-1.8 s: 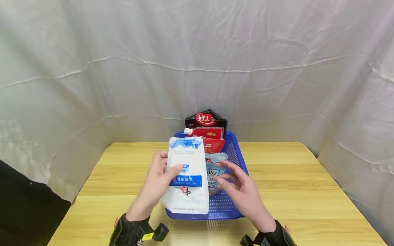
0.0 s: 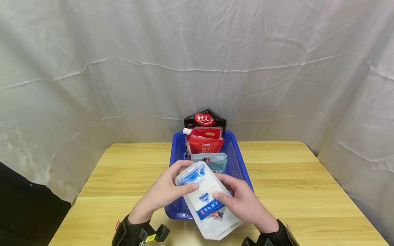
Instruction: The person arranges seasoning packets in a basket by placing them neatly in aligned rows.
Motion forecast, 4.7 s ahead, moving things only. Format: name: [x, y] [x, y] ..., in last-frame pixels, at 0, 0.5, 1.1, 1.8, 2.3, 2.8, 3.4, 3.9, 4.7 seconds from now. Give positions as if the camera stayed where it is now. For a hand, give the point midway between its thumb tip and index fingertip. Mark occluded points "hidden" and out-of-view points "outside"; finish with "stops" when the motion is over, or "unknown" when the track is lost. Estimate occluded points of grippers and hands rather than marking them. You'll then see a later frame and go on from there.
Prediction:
white and blue salt packet: [206, 200] [204, 195] [202, 183] [204, 180] [207, 186] [206, 193] [205, 177] [207, 173] [212, 179]
left hand: [197, 174] [192, 170] [181, 163] [181, 164] [185, 174] [193, 183] [189, 174] [190, 173] [197, 174]
right hand: [212, 184] [214, 179] [224, 167] [218, 177] [222, 178] [220, 185] [226, 172] [221, 173] [223, 175]

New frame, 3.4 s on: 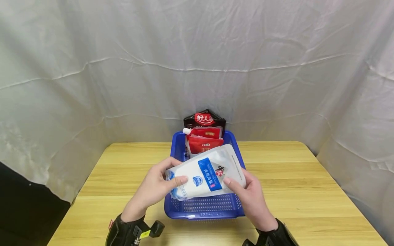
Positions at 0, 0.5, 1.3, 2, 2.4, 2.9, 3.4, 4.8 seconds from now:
white and blue salt packet: [204, 177] [207, 173] [211, 179] [208, 181] [208, 183] [208, 185] [209, 191] [209, 190]
left hand: [188, 174] [189, 173] [196, 174] [196, 178] [197, 181] [189, 175] [175, 163] [151, 149]
right hand: [226, 172] [220, 173] [223, 175] [224, 171] [215, 171] [210, 172] [210, 180] [259, 141]

